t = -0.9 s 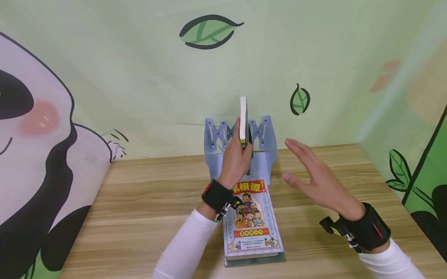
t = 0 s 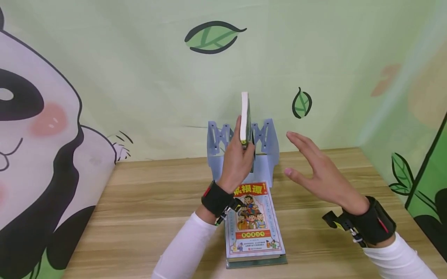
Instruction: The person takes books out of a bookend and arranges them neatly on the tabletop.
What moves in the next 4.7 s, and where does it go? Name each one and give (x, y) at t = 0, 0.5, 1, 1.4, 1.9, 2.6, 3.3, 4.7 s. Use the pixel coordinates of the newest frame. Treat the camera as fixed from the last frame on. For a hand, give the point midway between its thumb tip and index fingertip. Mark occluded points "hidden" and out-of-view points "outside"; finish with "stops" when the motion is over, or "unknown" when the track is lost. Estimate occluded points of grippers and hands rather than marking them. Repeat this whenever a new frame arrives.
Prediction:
green Diary of a Wimpy Kid book: (247, 124) (245, 121) (249, 116) (248, 111) (242, 110) (242, 117) (242, 125) (249, 146)
left hand: (241, 129) (238, 126) (239, 123) (236, 120) (228, 120) (224, 128) (223, 136) (227, 146)
right hand: (279, 152) (281, 144) (284, 137) (288, 132) (288, 130) (283, 124) (273, 118) (267, 130)

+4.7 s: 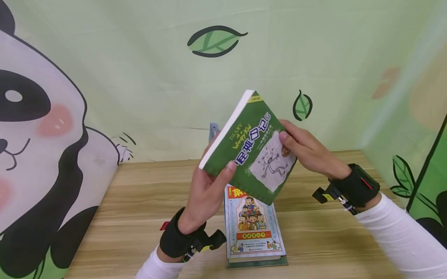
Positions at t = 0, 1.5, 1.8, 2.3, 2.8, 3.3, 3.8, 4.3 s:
green Diary of a Wimpy Kid book: (250, 147) (257, 142) (255, 147) (252, 151) (252, 160) (256, 171) (258, 180) (256, 187)
left hand: (229, 146) (233, 166) (234, 171) (227, 167) (224, 168) (225, 169) (226, 174) (225, 181)
right hand: (267, 131) (280, 135) (278, 139) (278, 145) (278, 156) (279, 167) (279, 174) (276, 179)

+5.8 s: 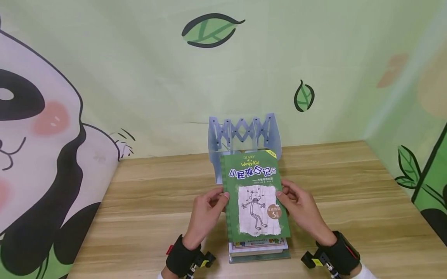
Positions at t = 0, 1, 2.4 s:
green Diary of a Wimpy Kid book: (255, 195) (255, 205) (255, 213)
left hand: (226, 188) (227, 196) (226, 203)
right hand: (270, 183) (268, 192) (266, 197)

